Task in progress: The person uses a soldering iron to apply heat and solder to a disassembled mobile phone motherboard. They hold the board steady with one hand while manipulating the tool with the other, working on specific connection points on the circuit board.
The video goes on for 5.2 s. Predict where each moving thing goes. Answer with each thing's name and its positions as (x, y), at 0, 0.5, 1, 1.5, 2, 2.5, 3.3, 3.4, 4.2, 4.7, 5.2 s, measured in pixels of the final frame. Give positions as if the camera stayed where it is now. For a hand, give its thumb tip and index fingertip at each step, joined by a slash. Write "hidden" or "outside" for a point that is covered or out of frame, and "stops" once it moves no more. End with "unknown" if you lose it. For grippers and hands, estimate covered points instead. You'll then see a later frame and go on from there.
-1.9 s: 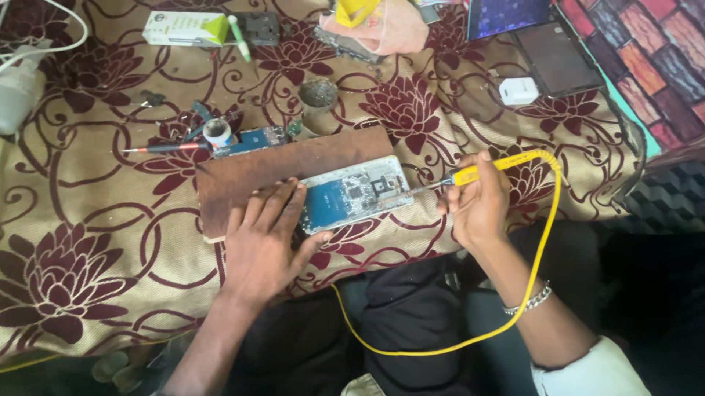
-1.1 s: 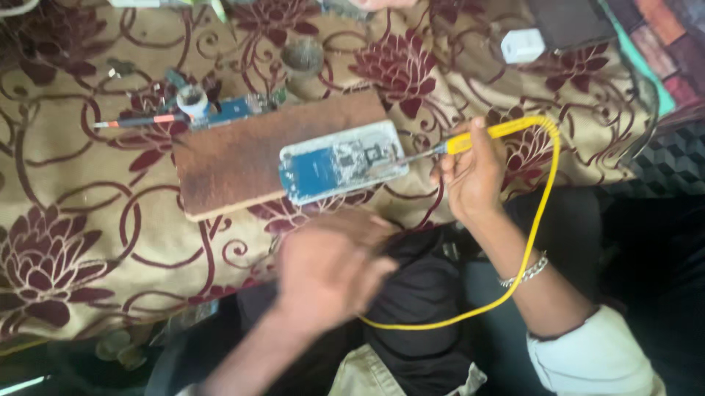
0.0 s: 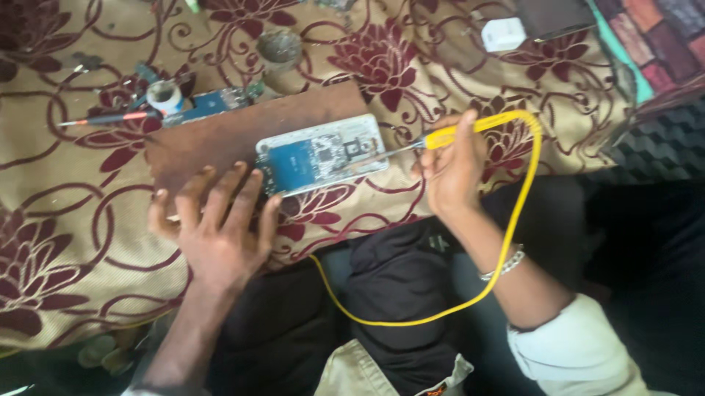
yellow soldering iron: (438, 139) (431, 137) (427, 141) (443, 141) (435, 150) (435, 160) (426, 152) (425, 151) (435, 145) (432, 144) (428, 146)
left hand: (275, 196)/(256, 175) (286, 204)/(253, 184) (282, 207)/(256, 165) (281, 209)/(256, 164) (282, 205)/(260, 162) stops
right hand: (480, 117)/(441, 127) (465, 117)/(430, 128) (438, 127)/(427, 130) (458, 128)/(449, 128) (449, 138)/(446, 137) (443, 149)/(435, 148) (437, 137)/(426, 140) (436, 136)/(425, 140) (444, 131)/(436, 133) (441, 129)/(433, 134) (438, 131)/(431, 136)

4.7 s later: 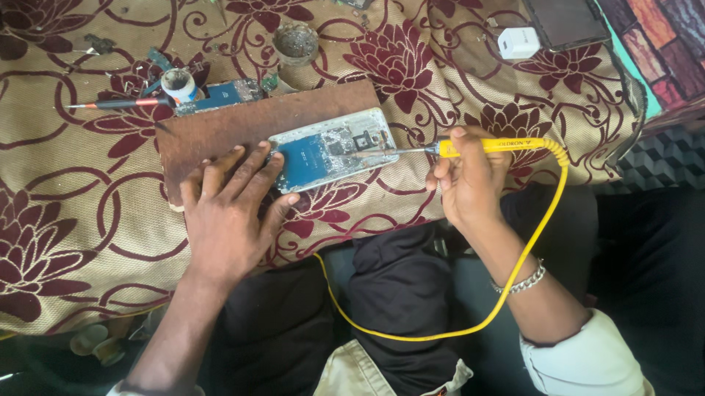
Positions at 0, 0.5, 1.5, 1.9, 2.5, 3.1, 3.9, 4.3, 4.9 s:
yellow soldering iron: (449, 147) (446, 149) (428, 153) (442, 144) (441, 143) (447, 142) (458, 149) (454, 151) (451, 151)
right hand: (460, 132)/(451, 137) (457, 134)/(449, 138) (441, 137)/(433, 143) (455, 128)/(447, 141) (455, 127)/(446, 140) (461, 126)/(454, 130) (471, 130)/(468, 145) (467, 130)/(463, 143) (463, 130)/(464, 149)

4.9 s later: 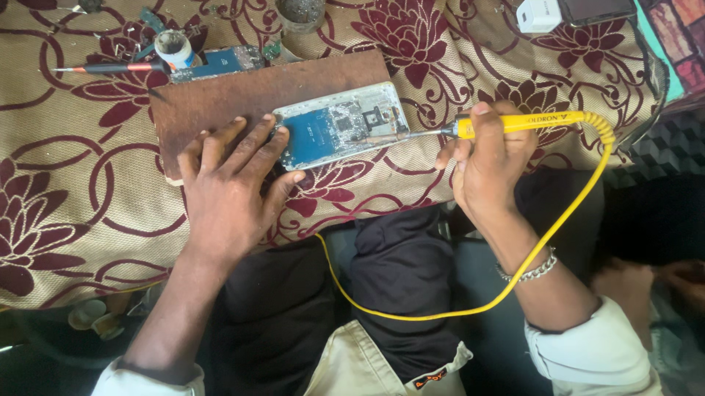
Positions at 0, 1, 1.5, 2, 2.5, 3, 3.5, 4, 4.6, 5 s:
yellow soldering iron: (467, 128) (456, 115) (454, 115) (473, 122) (470, 124) (464, 122) (462, 123) (460, 121) (466, 112) (455, 106)
right hand: (482, 105)/(481, 126) (474, 98)/(460, 115) (474, 98)/(459, 118) (491, 99)/(479, 115) (488, 102)/(478, 110) (479, 100)/(474, 108) (476, 101)/(473, 116) (473, 97)/(467, 113) (479, 91)/(471, 110) (477, 91)/(457, 109)

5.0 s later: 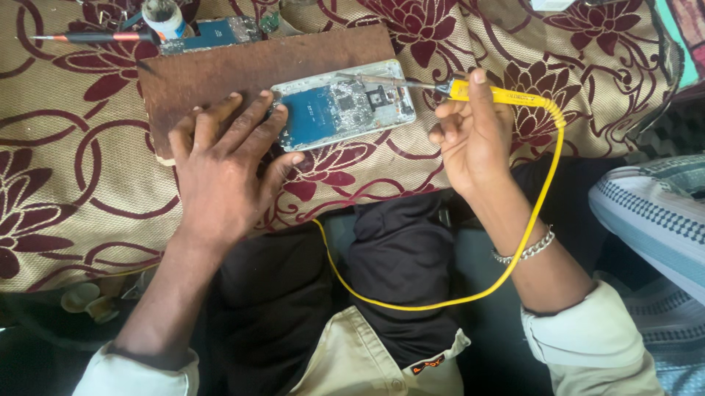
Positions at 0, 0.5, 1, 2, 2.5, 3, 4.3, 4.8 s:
yellow soldering iron: (460, 90) (461, 92) (461, 93) (460, 92) (461, 91) (457, 91) (477, 100) (471, 97)
right hand: (484, 75)/(462, 93) (482, 75)/(463, 95) (481, 74)/(466, 95) (488, 73)/(462, 91) (490, 72)/(461, 97) (487, 72)/(458, 97) (505, 74)/(484, 90) (490, 72)/(479, 85)

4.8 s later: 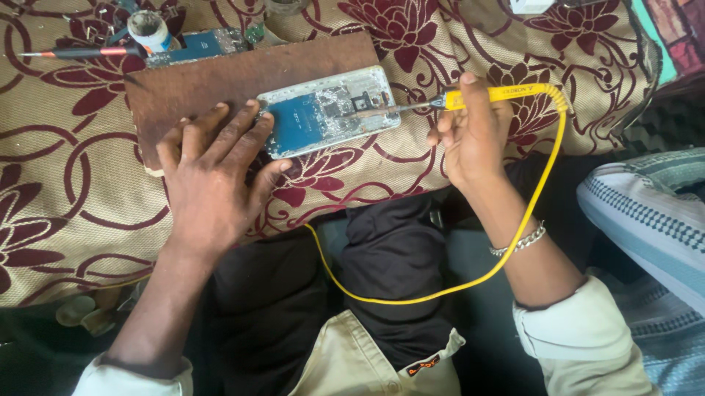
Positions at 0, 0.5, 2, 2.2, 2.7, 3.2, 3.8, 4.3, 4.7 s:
yellow soldering iron: (455, 100) (453, 100) (452, 99) (452, 99) (452, 101) (452, 100) (468, 107) (461, 107) (454, 113)
right hand: (472, 76)/(462, 88) (469, 76)/(458, 93) (468, 77)/(457, 94) (467, 76)/(456, 94) (467, 76)/(456, 93) (469, 75)/(458, 93) (490, 80)/(478, 96) (480, 81)/(470, 100) (469, 89)/(462, 107)

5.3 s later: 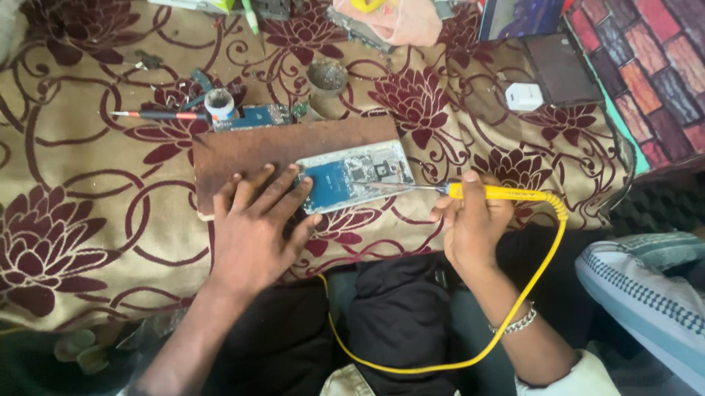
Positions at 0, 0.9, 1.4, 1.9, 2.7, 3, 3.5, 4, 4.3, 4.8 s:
right hand: (472, 174)/(465, 184) (477, 171)/(472, 180) (464, 174)/(460, 185) (472, 172)/(471, 180) (485, 167)/(462, 182) (483, 167)/(462, 181) (482, 167)/(461, 180) (485, 165)/(463, 179) (479, 167)/(468, 176) (476, 167)/(470, 177)

